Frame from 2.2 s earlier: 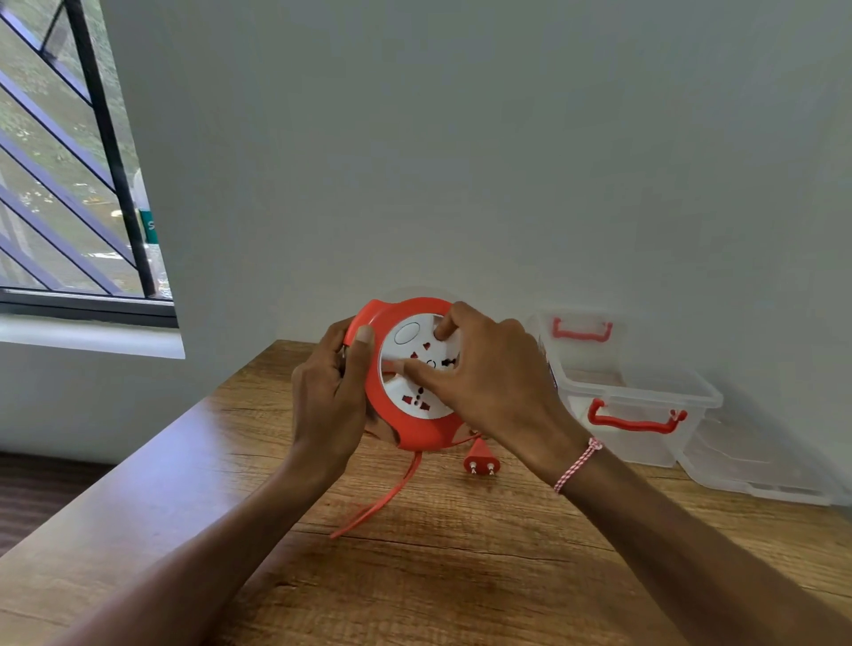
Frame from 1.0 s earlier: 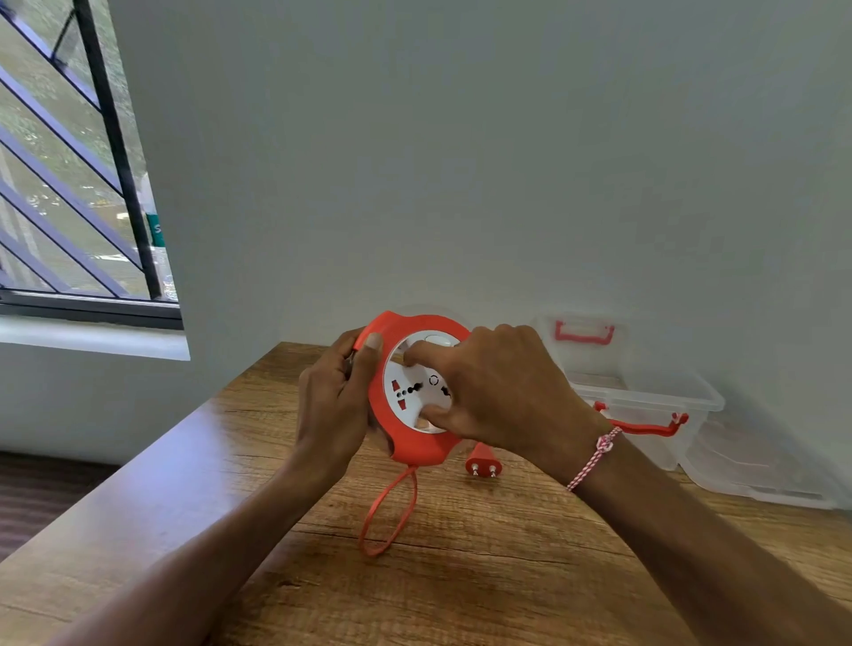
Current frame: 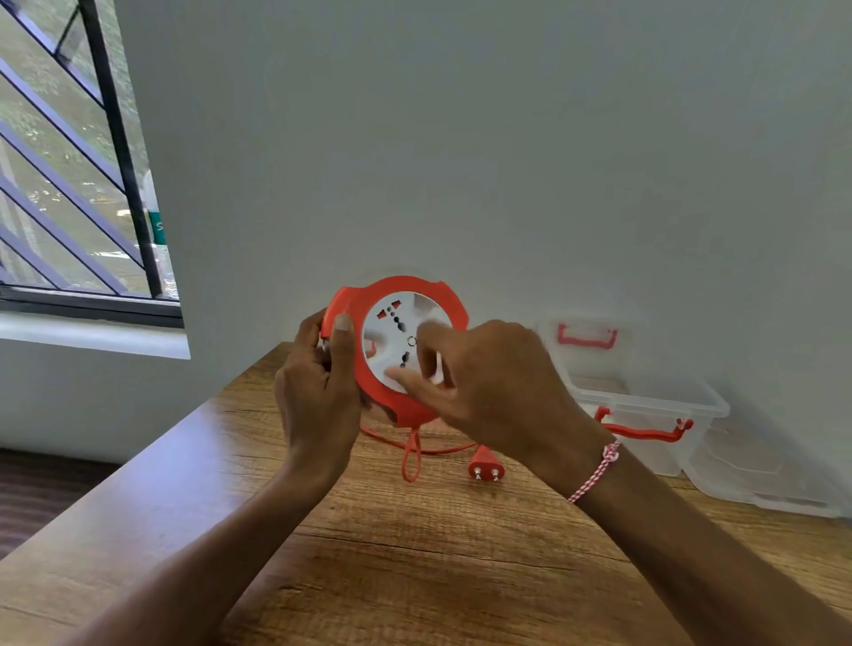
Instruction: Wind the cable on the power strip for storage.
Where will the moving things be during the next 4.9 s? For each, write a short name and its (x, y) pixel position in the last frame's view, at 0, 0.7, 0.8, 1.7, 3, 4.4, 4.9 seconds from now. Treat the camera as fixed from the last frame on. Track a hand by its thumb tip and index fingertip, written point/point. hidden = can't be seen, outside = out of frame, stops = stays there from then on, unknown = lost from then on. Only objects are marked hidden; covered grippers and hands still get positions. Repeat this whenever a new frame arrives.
red and white power strip reel with cable: (403, 346) (378, 323) (384, 328) (366, 319) (410, 362) (421, 371) (410, 358)
left hand: (341, 318)/(347, 306) (303, 311)/(313, 296) (308, 314)/(318, 299) (288, 307)/(300, 296) (355, 324)/(359, 302) (365, 327)/(370, 310) (345, 322)/(353, 311)
right hand: (388, 378)/(427, 357) (436, 403)/(441, 407) (435, 398)/(448, 405) (459, 397)/(443, 392) (444, 398)/(402, 333) (415, 399)/(405, 334) (427, 333)/(442, 330)

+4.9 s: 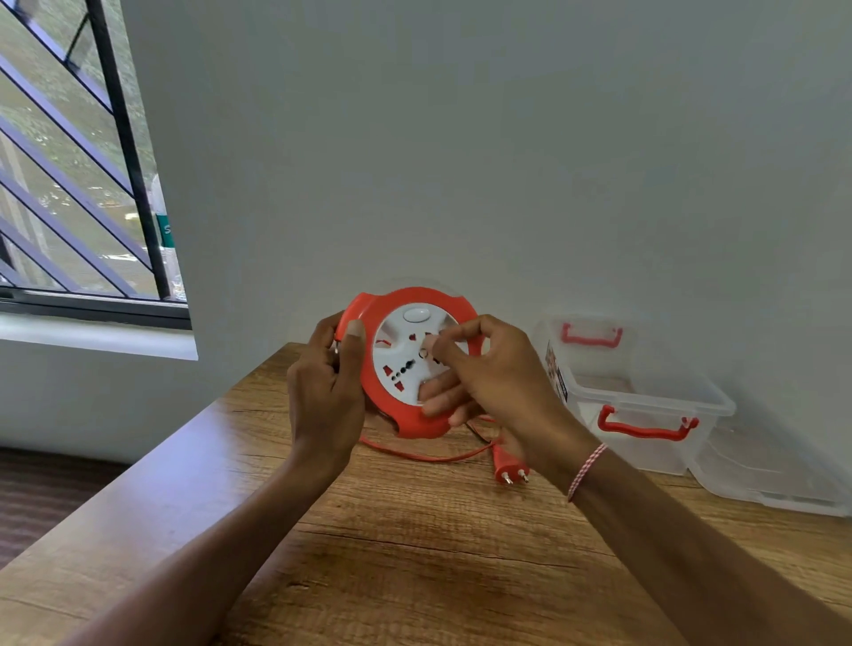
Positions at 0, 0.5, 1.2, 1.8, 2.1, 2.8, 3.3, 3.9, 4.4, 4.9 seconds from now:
red and white power strip reel with cable: (414, 357) (426, 372) (416, 358) (432, 378) (433, 374) (432, 379) (416, 363) (426, 373) (430, 377) (421, 359)
left hand: (350, 322)/(358, 311) (371, 331)/(380, 316) (354, 324)/(362, 312) (375, 335)/(387, 323) (380, 335)/(389, 321) (380, 331)/(392, 324) (359, 328)/(371, 317) (371, 331)/(381, 315) (374, 336)/(384, 315) (362, 327)/(363, 304)
right hand: (431, 332)/(445, 329) (431, 403)/(406, 341) (428, 351)/(440, 314) (418, 402)/(414, 334) (410, 353)/(453, 334) (408, 397)/(425, 333) (437, 392)/(417, 333) (467, 400)/(412, 355) (408, 399)/(426, 337) (417, 337)/(451, 329)

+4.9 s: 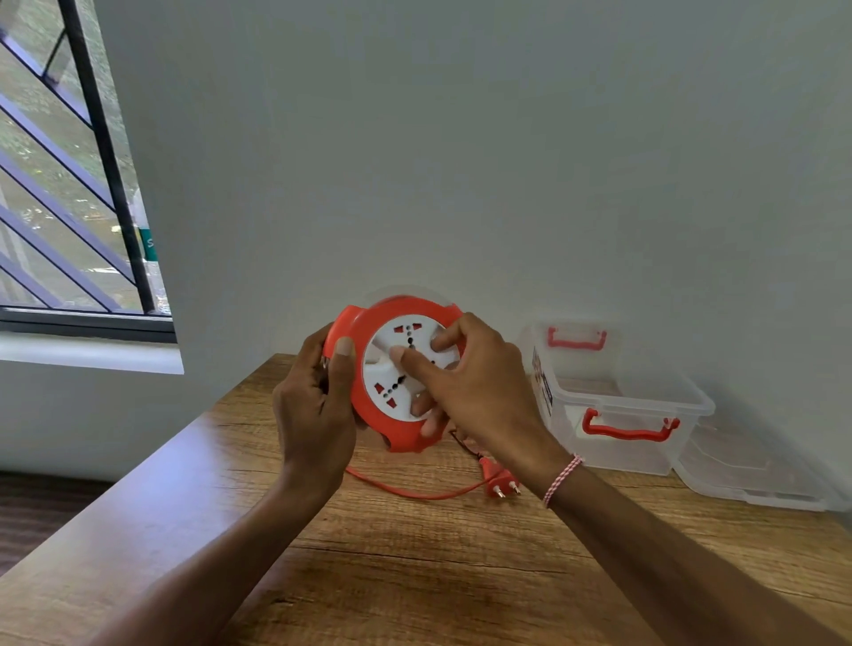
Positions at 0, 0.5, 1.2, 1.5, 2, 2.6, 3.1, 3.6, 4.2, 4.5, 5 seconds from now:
red and white power strip reel with cable: (403, 369) (353, 333) (355, 336) (359, 341) (402, 373) (401, 360) (398, 361) (413, 374) (383, 342) (385, 343) (368, 335)
left hand: (343, 338)/(344, 315) (275, 321)/(293, 310) (277, 321)/(294, 314) (288, 323)/(306, 321) (343, 339)/(351, 319) (339, 338)/(335, 302) (337, 336)/(338, 310) (353, 335)/(354, 306) (305, 329)/(321, 316) (306, 331)/(322, 320) (292, 320)/(300, 307)
right hand: (399, 347)/(433, 338) (457, 436)/(446, 410) (490, 460)/(465, 472) (429, 365)/(438, 359) (420, 405)/(392, 339) (380, 347)/(429, 316) (429, 400)/(390, 334) (381, 378)/(420, 326) (429, 486)/(410, 446) (412, 440)/(407, 435) (444, 414)/(467, 444)

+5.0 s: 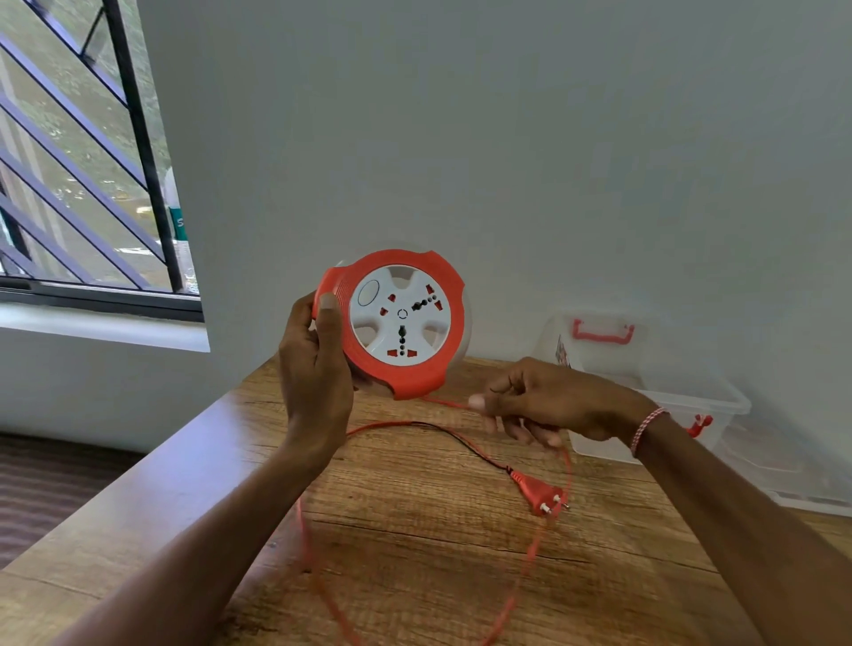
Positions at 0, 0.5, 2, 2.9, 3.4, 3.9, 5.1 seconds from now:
red and white power strip reel with cable: (398, 318) (403, 329) (439, 352) (442, 361) (440, 363) (446, 372) (444, 363)
left hand: (324, 301)/(331, 288) (334, 306)/(340, 296) (374, 318)/(386, 302) (382, 321)/(389, 303) (379, 322)/(385, 306) (391, 324)/(400, 311) (387, 321)/(394, 306)
right hand: (471, 400)/(492, 431) (481, 405)/(474, 403) (431, 345)/(454, 297) (422, 345)/(462, 316) (455, 390)/(418, 333) (416, 390)/(446, 328) (423, 383)/(439, 320)

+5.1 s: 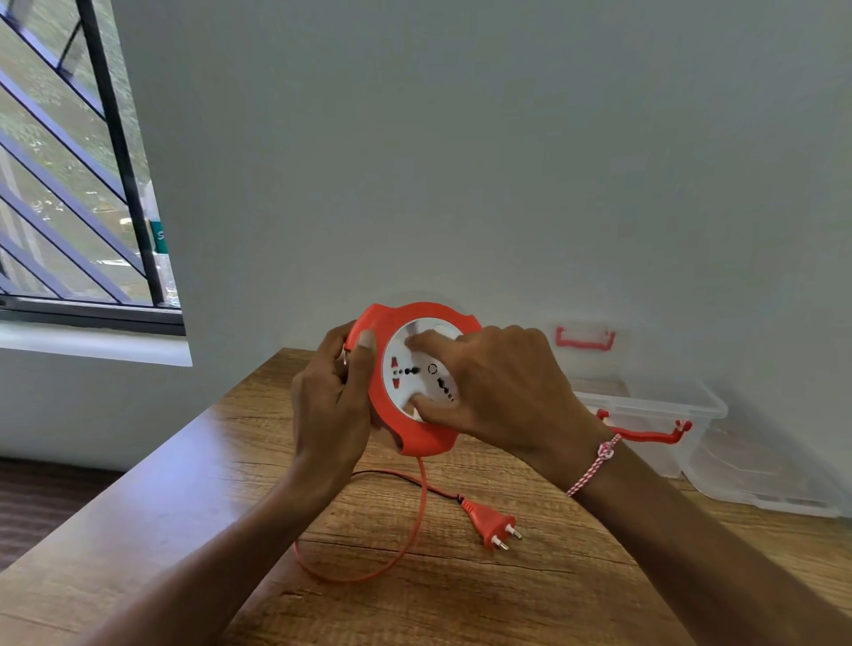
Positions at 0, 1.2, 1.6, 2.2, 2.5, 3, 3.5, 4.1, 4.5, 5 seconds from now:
red and white power strip reel with cable: (425, 374) (429, 375) (424, 372) (424, 373) (429, 374) (417, 365) (427, 379) (423, 374) (411, 358) (379, 334)
left hand: (367, 333)/(374, 318) (368, 336)/(378, 321) (363, 334)/(372, 319) (364, 334)/(374, 320) (368, 334)/(377, 315) (354, 328)/(364, 313) (364, 334)/(376, 321) (362, 336)/(376, 327) (339, 330)/(365, 340) (307, 327)/(331, 323)
right hand: (404, 395)/(420, 332) (399, 373)/(439, 331) (411, 373)/(427, 318) (414, 403)/(412, 335) (397, 368)/(442, 328) (421, 391)/(390, 326) (437, 405)/(406, 352) (404, 396)/(410, 323) (448, 316)/(469, 289) (410, 416)/(407, 398)

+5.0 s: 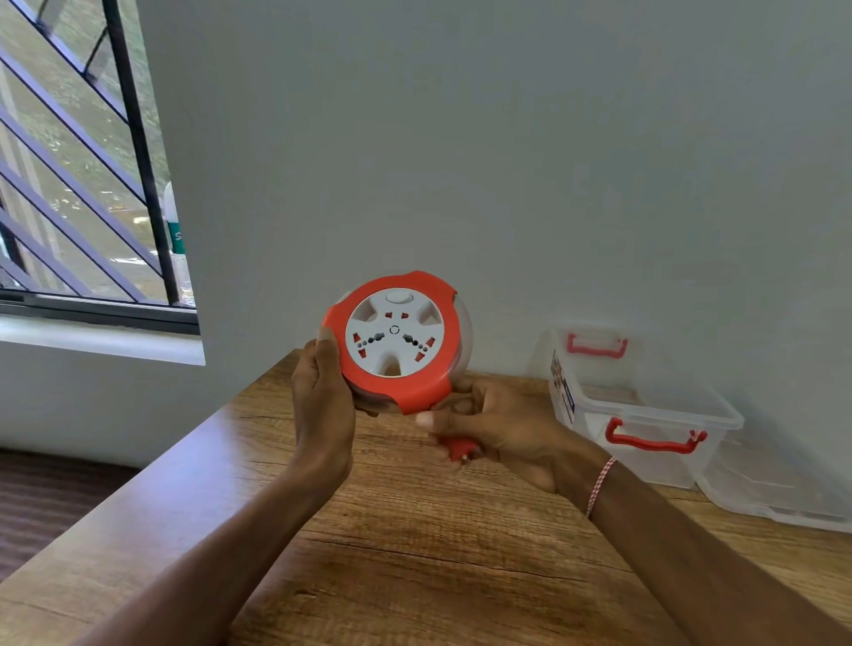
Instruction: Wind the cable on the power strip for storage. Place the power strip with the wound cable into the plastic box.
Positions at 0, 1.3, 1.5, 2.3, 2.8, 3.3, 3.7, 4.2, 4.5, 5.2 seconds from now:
red and white power strip reel with cable: (395, 337) (641, 306) (691, 300) (543, 323) (496, 306) (477, 286) (457, 327) (457, 388) (453, 411) (447, 423)
clear plastic box with red handles: (636, 410) (636, 410) (657, 405) (452, 441) stops
left hand: (325, 329)/(348, 326) (534, 381)/(552, 349) (554, 370)/(570, 351) (376, 338)/(366, 310) (379, 295)/(376, 321) (414, 264)/(424, 295) (397, 314)/(404, 330) (389, 382)/(403, 369) (392, 399)/(402, 393) (385, 388)/(388, 390)
right hand: (425, 419)/(421, 402) (681, 341)/(666, 327) (727, 335)/(711, 323) (580, 345)/(571, 331) (536, 314)/(525, 303) (511, 275)/(519, 317) (507, 363)/(513, 345) (512, 411)/(520, 390) (510, 440)/(516, 418) (519, 433)/(508, 434)

